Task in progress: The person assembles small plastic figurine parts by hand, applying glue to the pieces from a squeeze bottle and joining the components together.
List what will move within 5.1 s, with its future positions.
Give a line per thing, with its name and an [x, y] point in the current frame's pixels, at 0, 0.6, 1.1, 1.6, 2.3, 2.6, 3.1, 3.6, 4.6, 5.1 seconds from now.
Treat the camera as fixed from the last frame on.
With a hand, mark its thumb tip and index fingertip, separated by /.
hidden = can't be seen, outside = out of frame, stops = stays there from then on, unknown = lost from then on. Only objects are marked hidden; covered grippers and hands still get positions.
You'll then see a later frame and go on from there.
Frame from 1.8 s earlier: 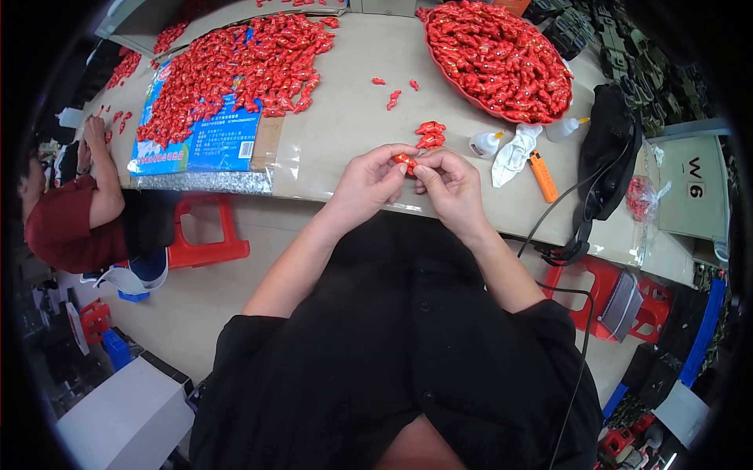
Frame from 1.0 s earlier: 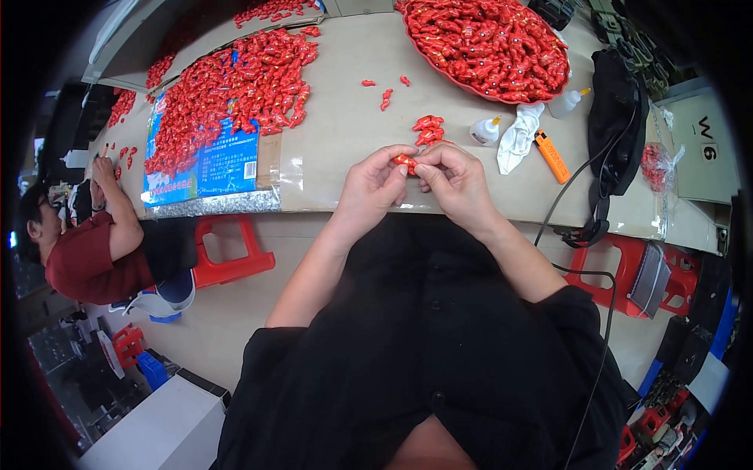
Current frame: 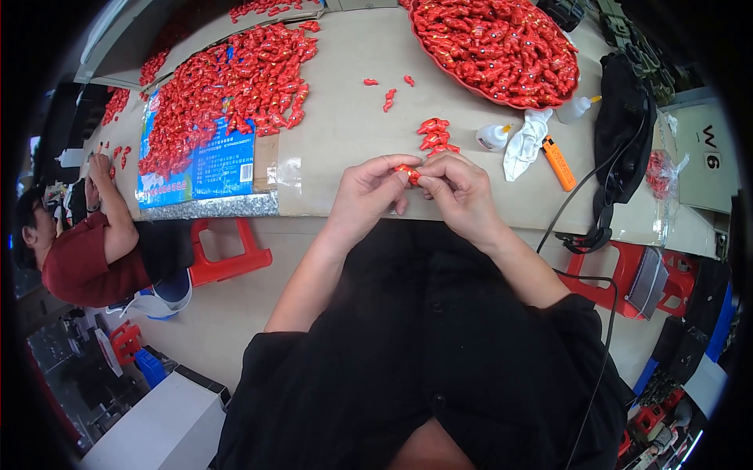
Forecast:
left hand: [406, 176]/[421, 165] [408, 185]/[421, 172] [407, 185]/[420, 171] [410, 193]/[423, 178] [409, 185]/[422, 166] [411, 181]/[423, 162] [413, 178]/[425, 162] stops

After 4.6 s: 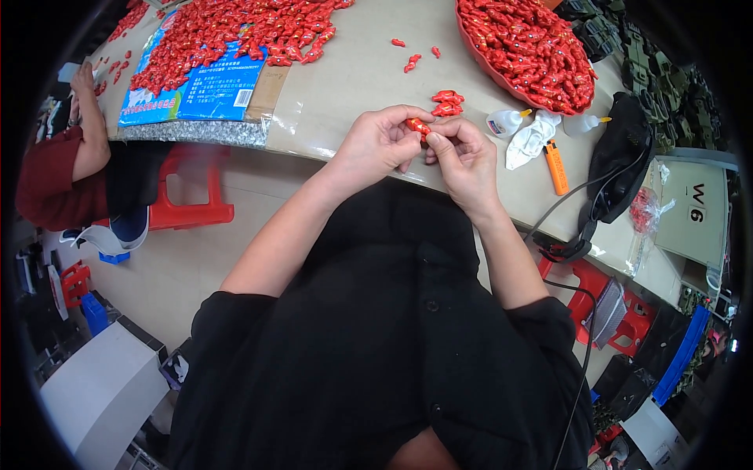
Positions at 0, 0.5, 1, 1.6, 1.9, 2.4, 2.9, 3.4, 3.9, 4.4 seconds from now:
left hand: [421, 137]/[435, 124] [420, 138]/[434, 122] [419, 136]/[436, 128] [416, 133]/[432, 127] [413, 135]/[431, 133] [416, 136]/[423, 136] stops

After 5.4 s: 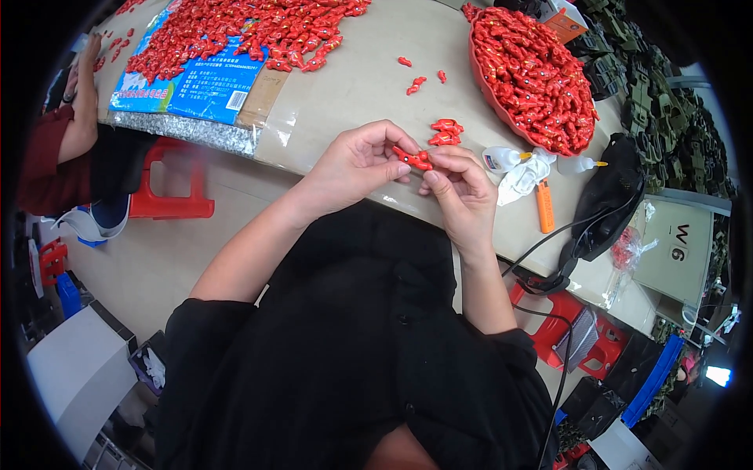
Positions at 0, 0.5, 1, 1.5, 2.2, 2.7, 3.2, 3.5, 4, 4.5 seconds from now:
left hand: [409, 169]/[414, 155] [410, 156]/[421, 155] [413, 149]/[424, 158] [416, 148]/[428, 157] [415, 146]/[430, 152] [417, 146]/[430, 150] [417, 152]/[428, 145] [417, 158]/[429, 147] stops

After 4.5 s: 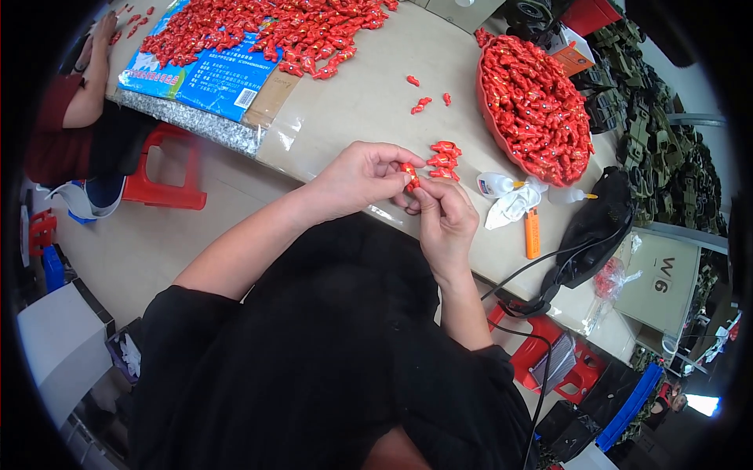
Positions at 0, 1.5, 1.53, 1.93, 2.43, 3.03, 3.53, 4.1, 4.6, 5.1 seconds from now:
small red plastic figurine: [411, 177] hidden hidden [462, 120] stops
small red plastic figurine: [326, 72] [326, 72] [326, 72] [324, 72] [349, 94] [421, 133] [418, 149] stops
white glue squeeze bottle with yellow nozzle: [494, 184] [494, 184] [494, 184] [494, 184] [500, 187] [521, 187] [502, 186] [490, 192] stops
left hand: [412, 180]/[428, 169] [460, 168]/[479, 142] [460, 168]/[480, 141] [320, 85]/[317, 69] [350, 105]/[347, 91] [424, 150]/[428, 128] [422, 167]/[421, 147] stops
right hand: [421, 190]/[420, 184] [456, 212]/[461, 208] [457, 212]/[462, 208] [500, 201]/[535, 195] [493, 191]/[510, 181] [525, 192]/[520, 172] [499, 188]/[503, 174] [479, 198]/[493, 184] stops

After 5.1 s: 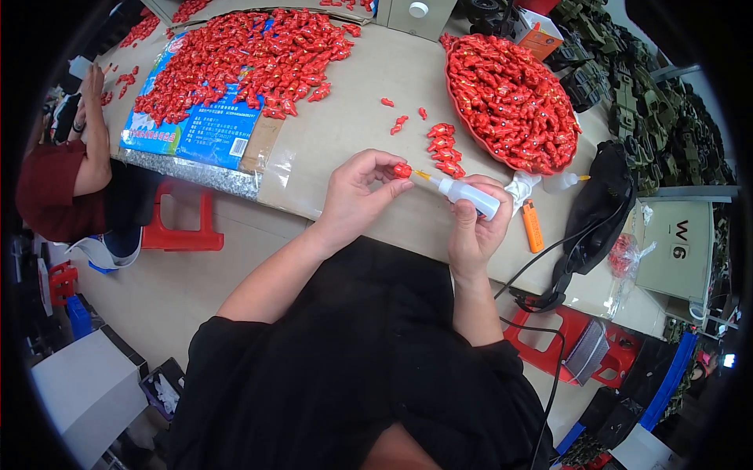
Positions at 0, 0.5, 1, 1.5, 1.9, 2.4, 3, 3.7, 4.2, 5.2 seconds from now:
small red plastic figurine: [401, 170] [401, 163] [394, 169] [393, 172] [395, 173] [393, 172] [397, 160] [394, 161] [394, 160] [380, 172]
left hand: [409, 186]/[405, 167] [402, 175]/[406, 154] [385, 158]/[404, 169] [386, 159]/[405, 172] [388, 161]/[405, 173] [386, 162]/[404, 171] [389, 167]/[405, 152] [388, 170]/[400, 152] [388, 166]/[400, 151] [365, 161]/[381, 164]
right hand: [464, 201]/[477, 187] [488, 191]/[487, 178] [480, 186]/[479, 173] unknown

